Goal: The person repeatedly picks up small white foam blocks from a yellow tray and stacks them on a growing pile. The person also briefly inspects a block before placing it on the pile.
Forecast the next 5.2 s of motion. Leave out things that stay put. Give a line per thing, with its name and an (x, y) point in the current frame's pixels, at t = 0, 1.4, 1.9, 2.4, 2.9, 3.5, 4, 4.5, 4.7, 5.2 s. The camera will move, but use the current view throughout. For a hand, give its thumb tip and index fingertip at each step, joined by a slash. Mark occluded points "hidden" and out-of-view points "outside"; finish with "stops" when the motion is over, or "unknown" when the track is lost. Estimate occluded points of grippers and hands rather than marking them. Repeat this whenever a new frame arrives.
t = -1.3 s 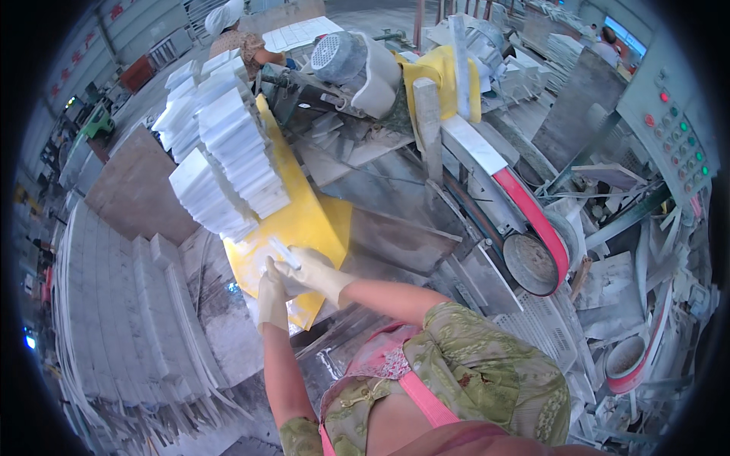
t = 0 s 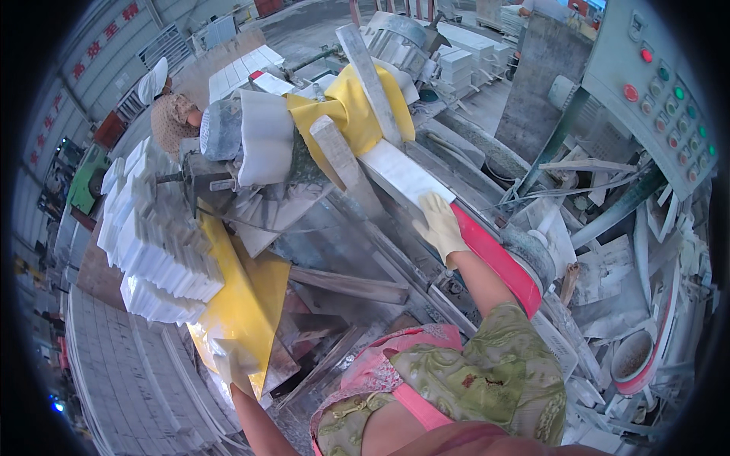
right hand: (418, 222)/(423, 197) (418, 232)/(430, 203) (420, 235)/(432, 205) (422, 236)/(435, 208) (423, 240)/(436, 211) stops

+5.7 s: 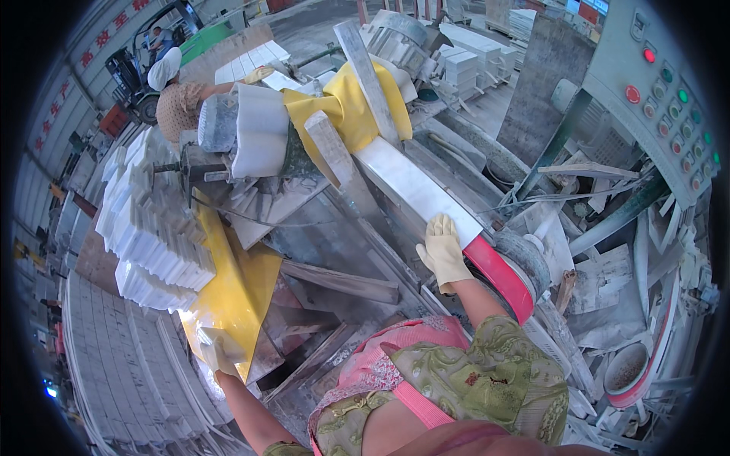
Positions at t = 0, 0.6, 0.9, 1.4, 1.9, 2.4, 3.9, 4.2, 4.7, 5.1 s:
white square tile pair: (462, 227) (462, 227) (462, 227) (462, 227) (457, 246) (440, 231) (218, 329) (219, 341) hidden hidden
left hand: (216, 338)/(210, 334) (216, 337)/(210, 333) (218, 338)/(210, 333) (220, 335)/(212, 333) (222, 336)/(214, 337) (222, 337)/(213, 337) (216, 330)/(226, 338) (216, 329)/(221, 332) (224, 330)/(212, 339) (221, 333)/(209, 340)
right hand: (418, 247)/(434, 219) (418, 240)/(428, 214) (427, 217)/(427, 197) (503, 231)/(504, 234) (464, 256)/(464, 223) (455, 240)/(449, 215) (225, 333)/(227, 322) (224, 349)/(221, 325) (307, 289)/(304, 272) (425, 221)/(438, 195)

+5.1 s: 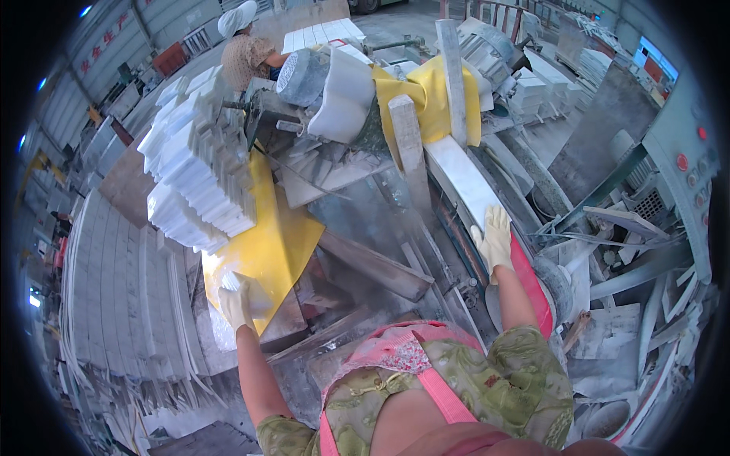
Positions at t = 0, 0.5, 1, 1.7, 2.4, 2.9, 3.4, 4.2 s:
right hand: (474, 227)/(491, 205) (472, 227)/(491, 210) (476, 226)/(491, 214) (479, 231)/(495, 219) (486, 230)/(499, 224) unknown

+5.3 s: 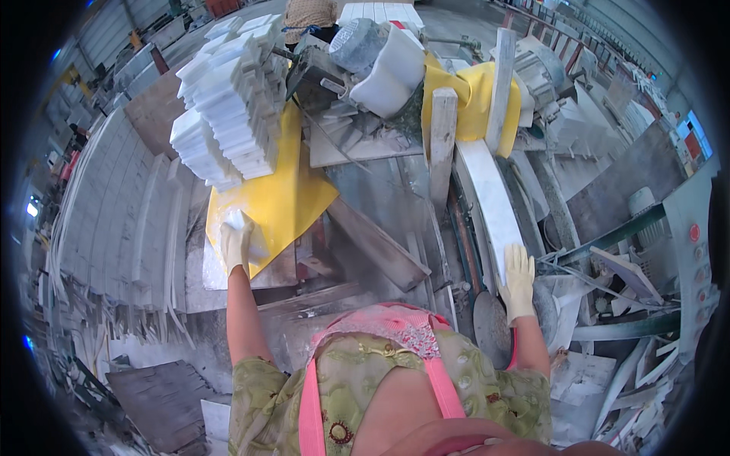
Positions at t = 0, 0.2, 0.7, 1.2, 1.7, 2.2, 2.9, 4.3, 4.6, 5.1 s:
white square tile pair: (512, 264) (514, 258) (505, 228) (502, 223) (254, 218) (251, 234) hidden hidden hidden hidden
white square tile pair: hidden hidden hidden hidden (498, 215) (498, 215) (498, 215) (498, 215) (508, 257) (505, 234)
right hand: (500, 283)/(511, 250) (507, 265)/(514, 245) (499, 251)/(502, 222) (495, 226)/(507, 221) (255, 226)/(265, 225) (265, 245)/(272, 222) (488, 204)/(504, 194) (510, 271)/(517, 240) (500, 264)/(510, 239) (500, 243)/(505, 218)

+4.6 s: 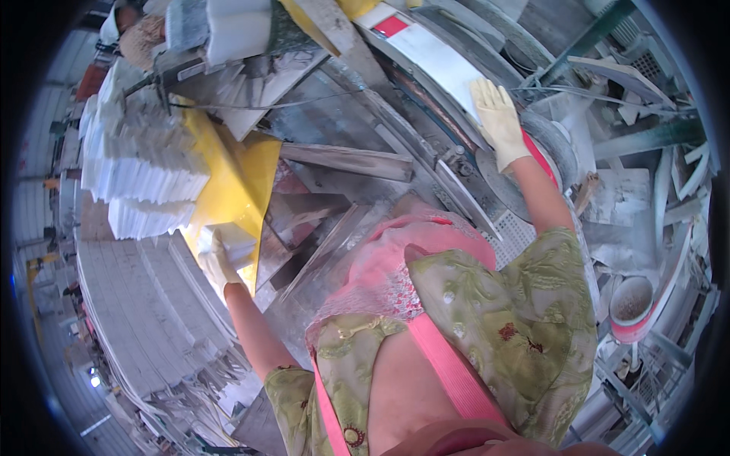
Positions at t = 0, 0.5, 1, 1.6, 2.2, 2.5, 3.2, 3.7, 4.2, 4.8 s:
white square tile pair: (481, 104) (464, 81) (451, 67) (235, 204) (231, 216) (238, 229) hidden hidden hidden hidden
left hand: (219, 229)/(212, 240) (222, 229)/(214, 245) (229, 227)/(216, 245) (227, 225)/(218, 241) (227, 229)/(219, 246) (232, 221)/(217, 237) (233, 217)/(202, 246) (232, 219)/(199, 246) (242, 224)/(230, 249) (236, 224)/(228, 245)
right hand: (479, 114)/(473, 83) (467, 92)/(456, 64) (456, 77)/(448, 54) (243, 202)/(245, 192) (232, 236)/(228, 220) (246, 252)/(227, 222) (276, 189)/(272, 182) (297, 179)/(295, 183) (188, 137)/(203, 148) (320, 172)/(334, 181)

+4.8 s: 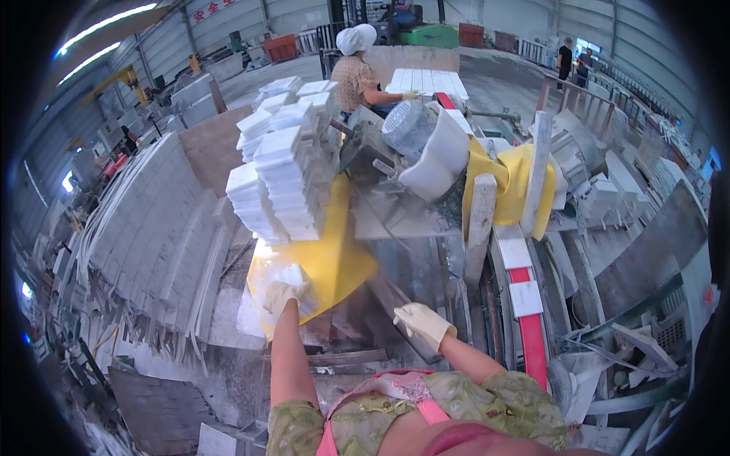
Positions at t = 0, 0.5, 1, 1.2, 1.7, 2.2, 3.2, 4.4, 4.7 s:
small stack of white square tiles: (290, 286) (290, 286) (290, 286) (290, 286) (282, 290) (257, 284) (243, 160) stops
left hand: (308, 287)/(285, 291) (305, 287)/(285, 292) (304, 286)/(285, 291) (307, 285)/(288, 289) (281, 288)/(278, 285) (242, 281)/(261, 280) (225, 146)/(244, 154) (233, 144)/(249, 151) (231, 148)/(239, 162)
right hand: (397, 312)/(398, 325) (396, 313)/(397, 324) (401, 313)/(401, 325) (404, 313)/(402, 324) (360, 302)/(356, 309) (262, 296)/(274, 274) (569, 78)/(584, 73) (228, 151)/(235, 146) (233, 153)/(240, 147)

